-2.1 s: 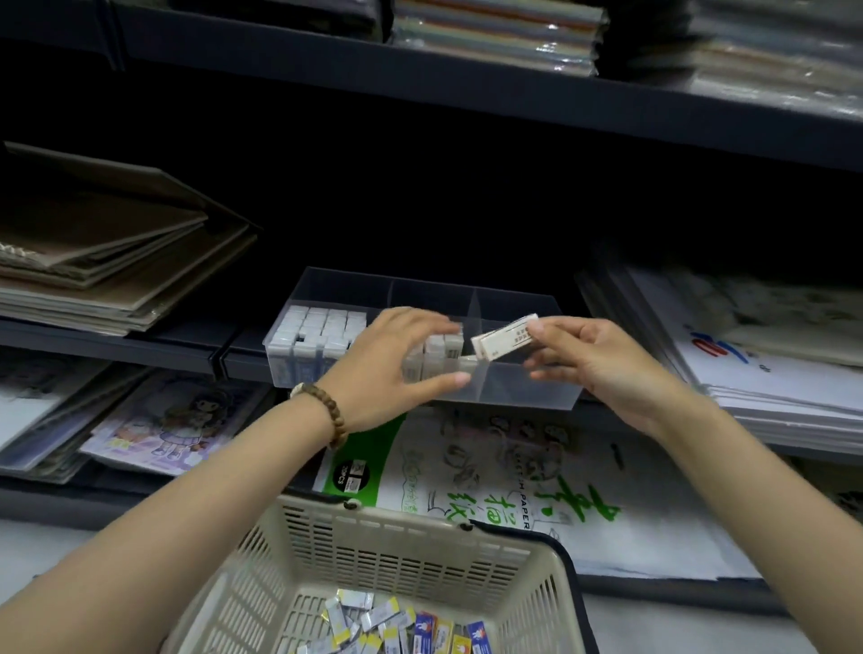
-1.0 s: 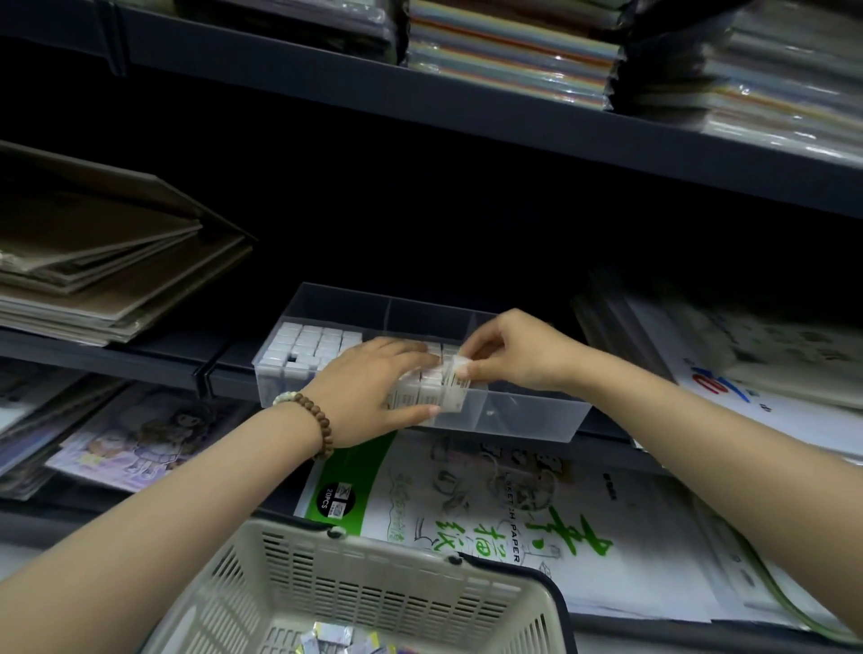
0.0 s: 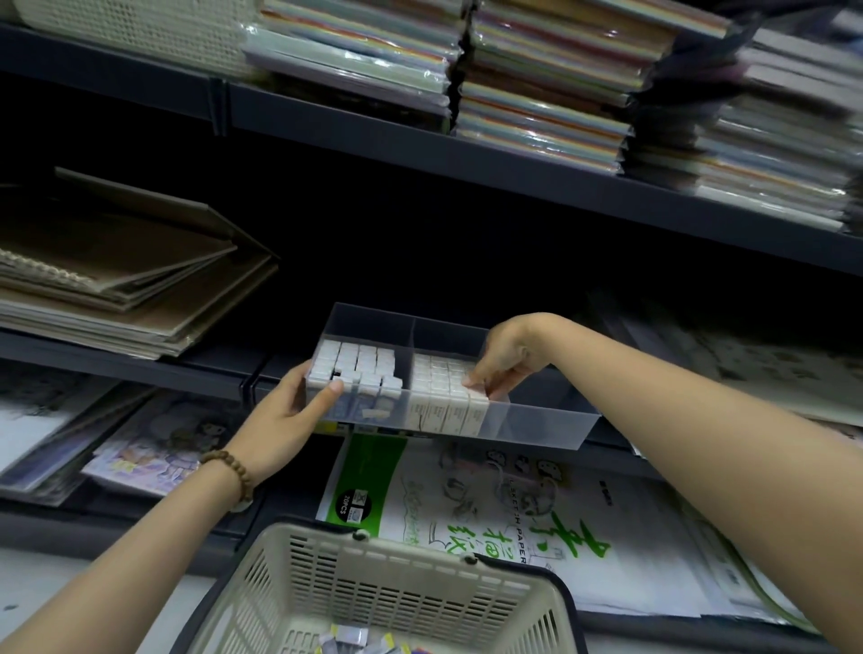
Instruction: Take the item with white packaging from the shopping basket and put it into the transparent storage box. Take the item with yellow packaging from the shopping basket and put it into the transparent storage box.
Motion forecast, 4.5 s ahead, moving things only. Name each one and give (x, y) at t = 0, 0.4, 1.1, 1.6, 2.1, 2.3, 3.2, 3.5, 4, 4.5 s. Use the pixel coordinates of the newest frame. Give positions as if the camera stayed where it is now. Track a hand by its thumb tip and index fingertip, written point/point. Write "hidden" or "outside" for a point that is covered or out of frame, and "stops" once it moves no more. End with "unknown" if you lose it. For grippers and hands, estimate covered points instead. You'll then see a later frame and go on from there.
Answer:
left hand: (340, 384)/(333, 357) (345, 395)/(332, 360) (341, 551)/(343, 502) outside outside outside (356, 649)/outside outside outside outside
right hand: (461, 381)/(475, 381) (452, 389)/(468, 387) (462, 570)/(454, 551) outside outside outside outside outside/(399, 645) outside outside

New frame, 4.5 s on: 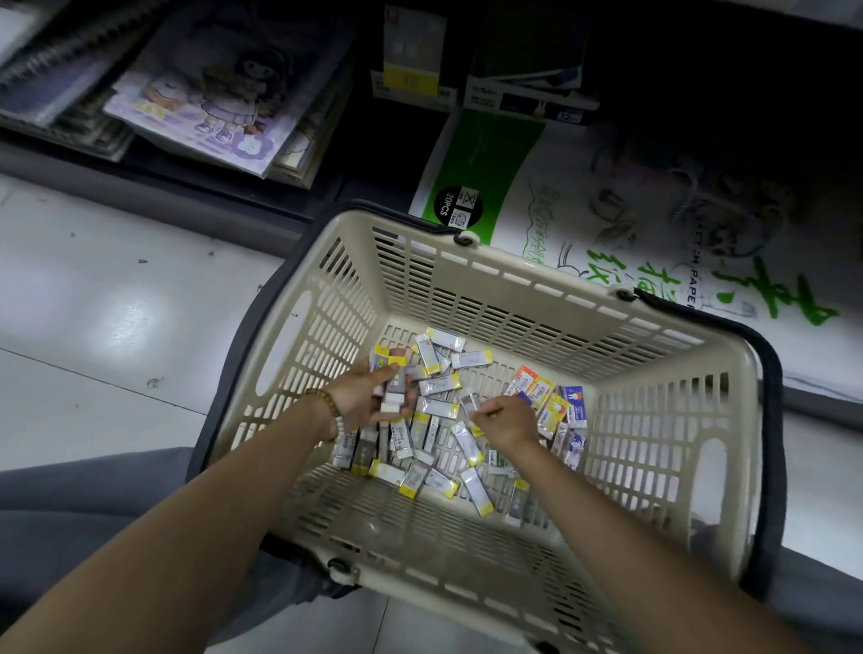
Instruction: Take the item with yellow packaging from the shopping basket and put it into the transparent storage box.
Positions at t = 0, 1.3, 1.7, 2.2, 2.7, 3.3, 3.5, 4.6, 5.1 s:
first bunch of yellow-tipped packs: (391, 380) (413, 369) (403, 369) (399, 369) (496, 315) (723, 161) (698, 152) outside outside
small yellow-tipped pack: hidden hidden hidden (434, 482) (605, 381) outside outside hidden outside
left hand: (399, 368)/(413, 376) (423, 327)/(440, 356) (421, 357)/(391, 344) (420, 352)/(395, 344) (545, 292)/(539, 291) outside/(819, 99) outside/(788, 122) unknown
right hand: (470, 412)/(475, 420) (428, 359)/(427, 358) (460, 453)/(462, 445) (436, 480)/(443, 476) (611, 365)/(594, 351) outside/(808, 100) outside/(798, 144) unknown

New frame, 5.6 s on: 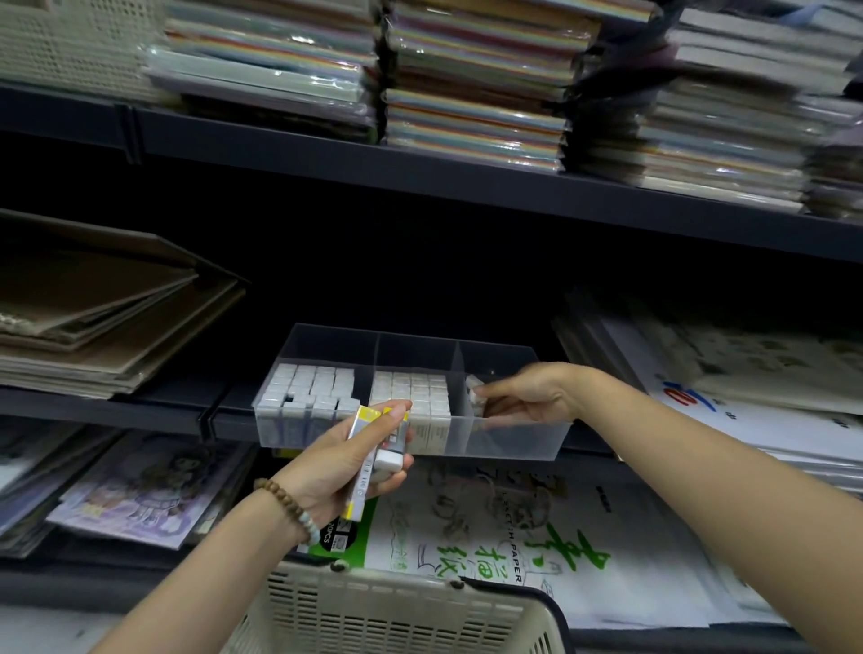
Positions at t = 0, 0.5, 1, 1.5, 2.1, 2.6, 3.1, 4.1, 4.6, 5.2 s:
first bunch of yellow-tipped packs: (374, 454) (374, 458) (375, 459) (380, 458) (365, 443) (384, 459) (375, 468) (408, 434) (380, 432) (395, 429)
small yellow-tipped pack: hidden hidden hidden hidden (392, 483) (471, 449) (457, 456) (460, 409) (485, 401) (479, 409)
left hand: (409, 414)/(421, 409) (411, 417)/(418, 410) (410, 416)/(415, 412) (403, 401)/(418, 413) (371, 398)/(378, 406) (405, 438)/(400, 416) (408, 449)/(389, 445) (431, 397)/(428, 407) (384, 397)/(393, 402) (388, 395)/(408, 404)
right hand: (469, 396)/(470, 407) (471, 396)/(474, 412) (472, 385)/(476, 396) (486, 357)/(485, 369) (397, 503)/(394, 495) (451, 474)/(450, 416) (458, 451)/(450, 438) (482, 405)/(463, 404) (486, 395)/(488, 384) (476, 385)/(490, 382)

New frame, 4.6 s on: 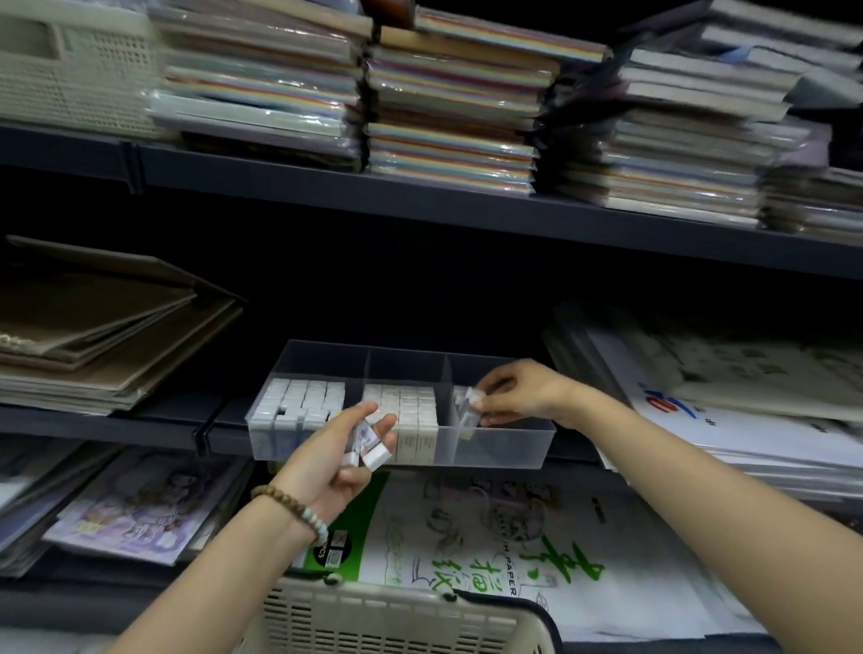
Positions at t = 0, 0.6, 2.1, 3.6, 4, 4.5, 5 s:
small yellow-tipped pack: hidden hidden (494, 393) (469, 441) stops
left hand: (372, 409)/(381, 413) (376, 407)/(396, 415) (417, 426)/(421, 396) (406, 439)/(415, 409) (329, 637)/(338, 621) outside outside
right hand: (473, 406)/(475, 395) (463, 397)/(477, 393) (498, 382)/(493, 376) (490, 399)/(479, 386) (449, 634)/(438, 621) outside outside

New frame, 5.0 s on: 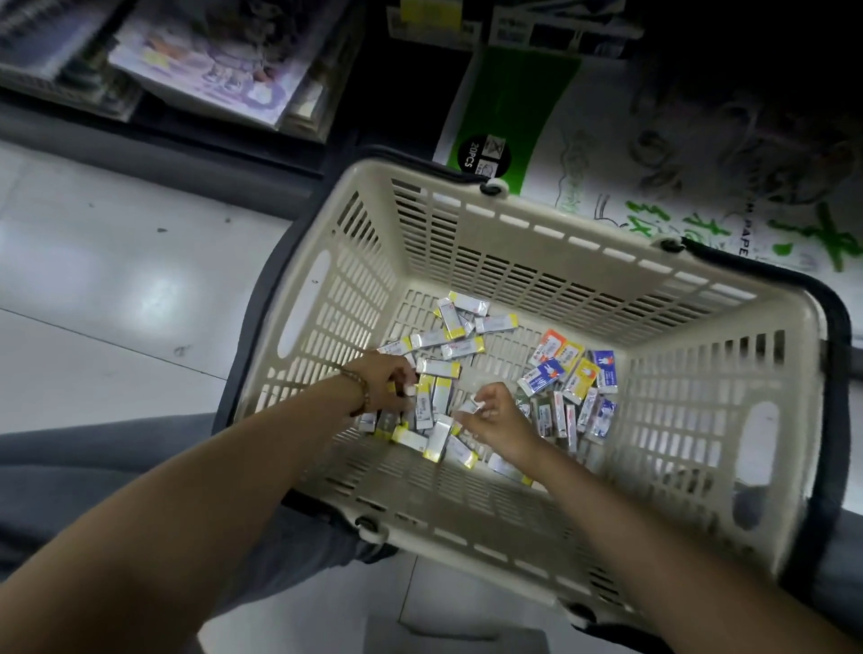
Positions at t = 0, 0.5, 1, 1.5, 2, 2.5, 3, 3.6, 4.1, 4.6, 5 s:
second bunch of yellow-tipped packs: hidden (409, 394) (417, 400) (426, 376) (445, 358) (434, 335) (429, 330) (391, 335) (469, 316) outside hidden
small yellow-tipped pack: hidden hidden hidden hidden hidden (421, 427) (421, 427) (426, 434) (587, 368) hidden hidden
left hand: (412, 404)/(409, 381) (421, 401)/(410, 388) (427, 376)/(399, 390) (430, 349)/(419, 361) (439, 326)/(438, 346) (437, 307)/(455, 317) (450, 313)/(450, 315) (414, 321)/(411, 319) (511, 306)/(505, 314) unknown
right hand: (456, 414)/(475, 399) (439, 426)/(469, 385) (457, 402)/(459, 399) (463, 377)/(463, 376) (461, 350)/(447, 351) (490, 326)/(484, 321) (480, 331)/(461, 324) (425, 422)/(425, 413) (581, 339)/(575, 314) unknown

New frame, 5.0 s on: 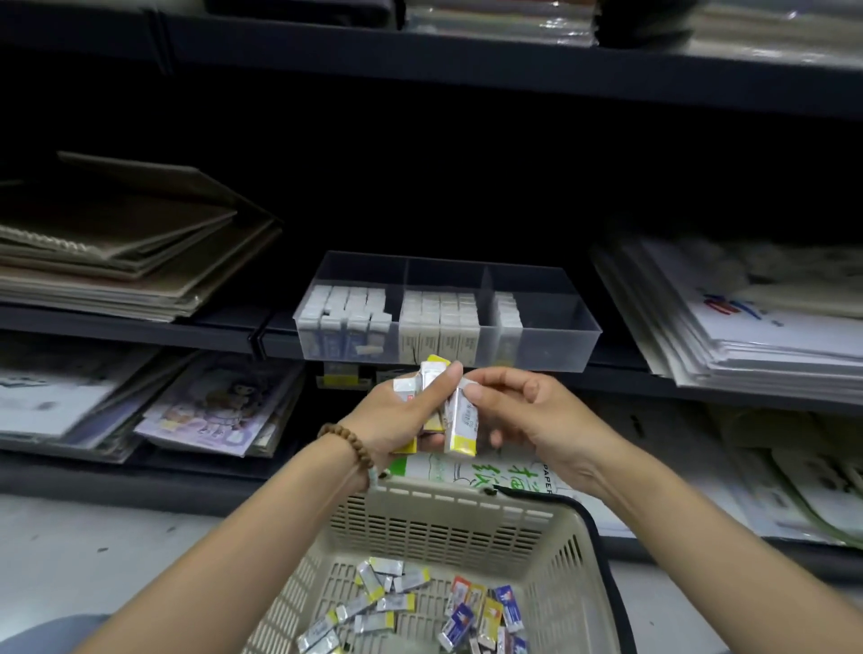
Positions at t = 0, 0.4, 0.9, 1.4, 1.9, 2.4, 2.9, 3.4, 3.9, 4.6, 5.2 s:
second bunch of yellow-tipped packs: (422, 398) (433, 358) (418, 316) (430, 326) (424, 332) (428, 326) (447, 348) (432, 343) (427, 323) (446, 313) (434, 296)
small yellow-tipped pack: (462, 419) (464, 403) (549, 273) (523, 309) (522, 311) (510, 306) stops
small yellow-tipped pack: hidden hidden hidden hidden hidden hidden (470, 348) (466, 351) (446, 362) (495, 324) (522, 312)
left hand: (467, 369)/(473, 389) (478, 341)/(469, 371) (423, 276)/(438, 297) (435, 285)/(453, 305) (437, 298)/(449, 315) (446, 297)/(454, 312) (480, 325)/(483, 342) (422, 302)/(454, 316) (415, 297)/(448, 302) (489, 319)/(456, 315) (453, 271)/(452, 285)
right hand: (463, 390)/(451, 386) (471, 382)/(457, 377) (562, 269)/(563, 252) (524, 313)/(530, 299) (518, 299)/(527, 296) (513, 285)/(525, 293) (482, 318)/(473, 332) (468, 323)/(447, 334) (441, 330)/(437, 337) (506, 294)/(485, 308) (521, 304)/(524, 294)

